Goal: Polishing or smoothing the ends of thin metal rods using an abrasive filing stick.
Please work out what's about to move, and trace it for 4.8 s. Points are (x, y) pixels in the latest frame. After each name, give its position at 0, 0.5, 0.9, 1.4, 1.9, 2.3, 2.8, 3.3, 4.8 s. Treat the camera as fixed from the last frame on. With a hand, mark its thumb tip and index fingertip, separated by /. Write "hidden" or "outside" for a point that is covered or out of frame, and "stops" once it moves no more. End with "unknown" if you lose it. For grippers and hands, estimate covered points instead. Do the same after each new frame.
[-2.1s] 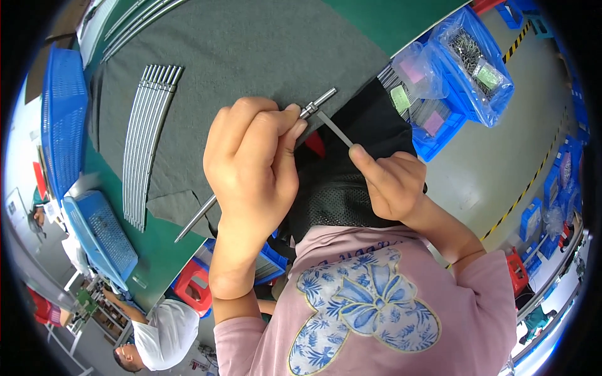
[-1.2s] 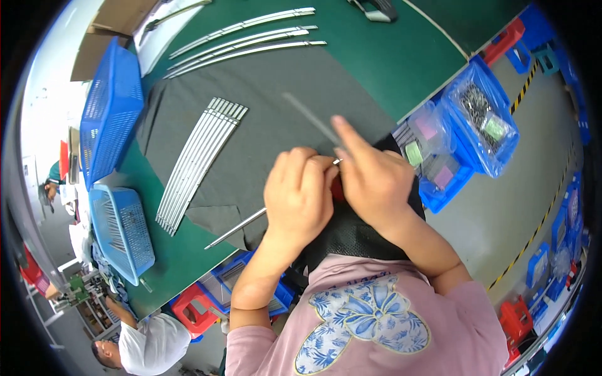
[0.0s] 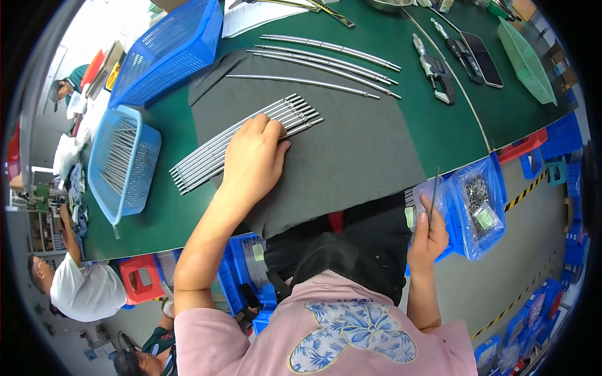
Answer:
flat grey filing stick: (434, 199) (408, 181) (394, 203) (382, 200) (387, 217) (378, 184) (381, 204) (382, 199) (375, 172)
thin steel rod with collar: (252, 153) (313, 198) (323, 199) (322, 199) (323, 199) (325, 198) stops
left hand: (283, 143)/(279, 137) (343, 193)/(346, 188) (364, 189)/(364, 186) stops
right hand: (422, 214)/(422, 197) (410, 208)/(416, 189) (398, 232)/(398, 199) (391, 239)/(385, 209) (389, 251)/(387, 216) (384, 234)/(383, 201) (379, 232)/(382, 203) (386, 242)/(383, 207) (382, 221)/(380, 192)

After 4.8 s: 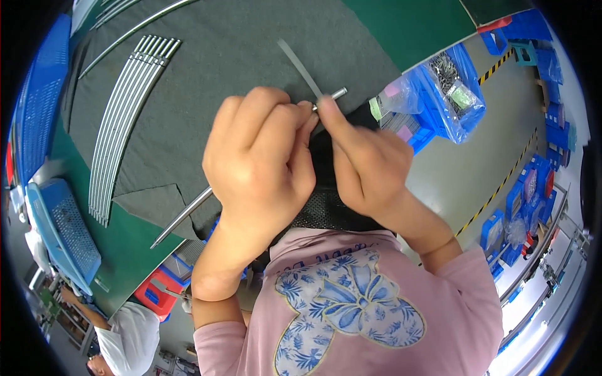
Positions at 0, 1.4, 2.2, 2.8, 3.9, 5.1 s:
flat grey filing stick: (311, 84) (345, 143) (368, 136) (397, 81) (360, 68) (347, 115)
left hand: (302, 124)/(304, 115) (301, 123)/(303, 116) (298, 122)/(299, 113) (297, 123)/(296, 115) (287, 124)/(283, 121) (294, 122)/(299, 111)
right hand: (346, 147)/(329, 112) (361, 173)/(344, 142) (370, 166)/(363, 137) (352, 103)/(366, 112) (372, 101)/(369, 81) (372, 157)/(362, 117)

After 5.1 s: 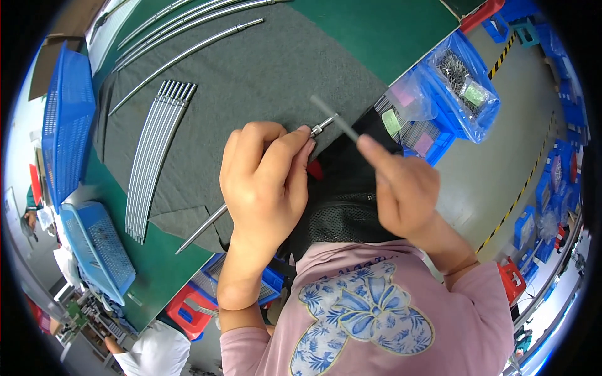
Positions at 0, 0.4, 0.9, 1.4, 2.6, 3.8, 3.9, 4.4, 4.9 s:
flat grey filing stick: (349, 131) (334, 132) (332, 130) (339, 142) (342, 139) (335, 127) (347, 148) (319, 113) (336, 131)
right hand: (380, 167)/(361, 131) (367, 172)/(347, 141) (373, 182)/(341, 141) (379, 188)/(347, 149) (384, 185)/(352, 149) (369, 182)/(340, 143) (368, 188)/(344, 151) (363, 171)/(331, 129) (365, 176)/(337, 139)

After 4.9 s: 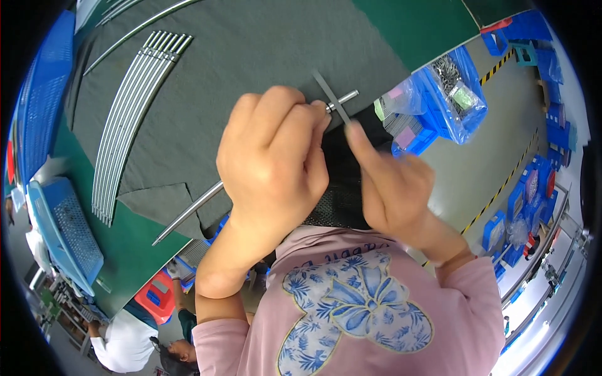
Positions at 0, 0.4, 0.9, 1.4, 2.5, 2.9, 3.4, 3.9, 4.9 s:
flat grey filing stick: (340, 111) (307, 68) (352, 129) (313, 71) (355, 133) (320, 95) (379, 149) (395, 75) (422, 85)
thin steel rod with collar: (252, 164) (252, 163) (252, 162) (252, 163) (253, 160) (251, 160) (250, 158) (250, 159) (269, 184)
left hand: (313, 119)/(316, 112) (311, 122)/(317, 113) (314, 120)/(317, 113) (310, 123)/(315, 117) (311, 117)/(310, 121) (308, 116)/(309, 117) (301, 120)/(303, 116) (299, 121)/(304, 116) (330, 154)/(330, 148)
right hand: (362, 162)/(344, 119) (351, 147)/(330, 96) (368, 170)/(350, 128) (350, 142)/(330, 99) (389, 179)/(364, 138) (357, 152)/(335, 110) (371, 163)/(374, 133) (369, 92)/(378, 97) (393, 127)/(379, 128)

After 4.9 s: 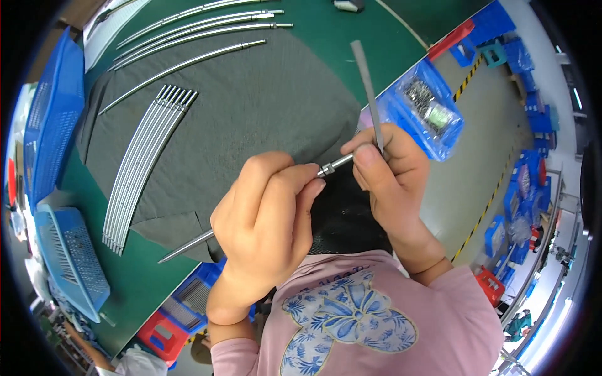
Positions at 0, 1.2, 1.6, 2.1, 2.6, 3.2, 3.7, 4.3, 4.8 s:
flat grey filing stick: (373, 111) (534, 129) hidden (528, 54) (430, 50) (374, 97) (352, 115) (345, 139) (357, 133)
thin steel rod with collar: (263, 205) (284, 316) (430, 288) (425, 256) (206, 88) (166, 72) (165, 79) stops
thin steel rod with collar: (150, 169) (150, 169) (150, 169) (150, 169) (150, 169) (150, 169) (151, 179) (245, 181) (246, 188)
left hand: (310, 178)/(307, 171) (334, 242)/(339, 243) (432, 215)/(443, 184) (436, 195)/(434, 161) (248, 50)/(261, 30) (192, 57)/(193, 48) (173, 142)/(165, 138) (281, 166)/(288, 152) (287, 161)/(288, 152)
right hand: (355, 148)/(345, 152) (453, 219)/(413, 190) (549, 147)/(493, 125) (514, 94)/(459, 95) (432, 81)/(410, 79) (377, 121)/(371, 121) (345, 127)/(348, 114) (356, 161)/(351, 138) (369, 156)/(364, 134)

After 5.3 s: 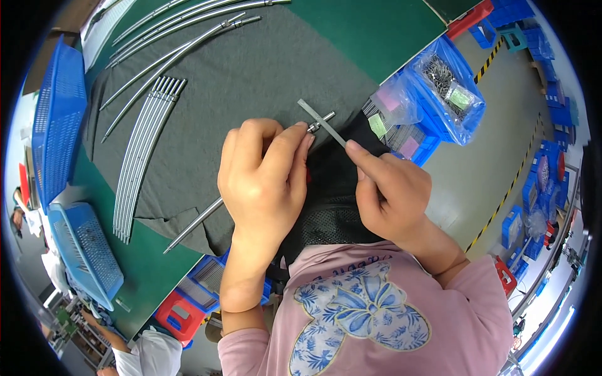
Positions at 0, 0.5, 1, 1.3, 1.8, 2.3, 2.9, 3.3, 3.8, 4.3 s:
flat grey filing stick: (335, 134) (335, 142) (334, 137) (332, 135) (317, 112) (341, 145) (354, 157) (335, 129) (344, 149) (330, 119)
left hand: (300, 139)/(300, 131) (305, 141)/(303, 135) (308, 144)/(306, 137) (306, 144)/(304, 136) (304, 146)/(303, 136) (307, 150)/(308, 136) (307, 153)/(310, 137) stops
right hand: (362, 170)/(349, 142) (362, 178)/(338, 148) (367, 187)/(341, 151) (362, 188)/(337, 153) (345, 168)/(325, 135) (354, 179)/(337, 148) (376, 200)/(353, 164) (369, 182)/(342, 138) (358, 184)/(339, 149) (344, 170)/(331, 138)

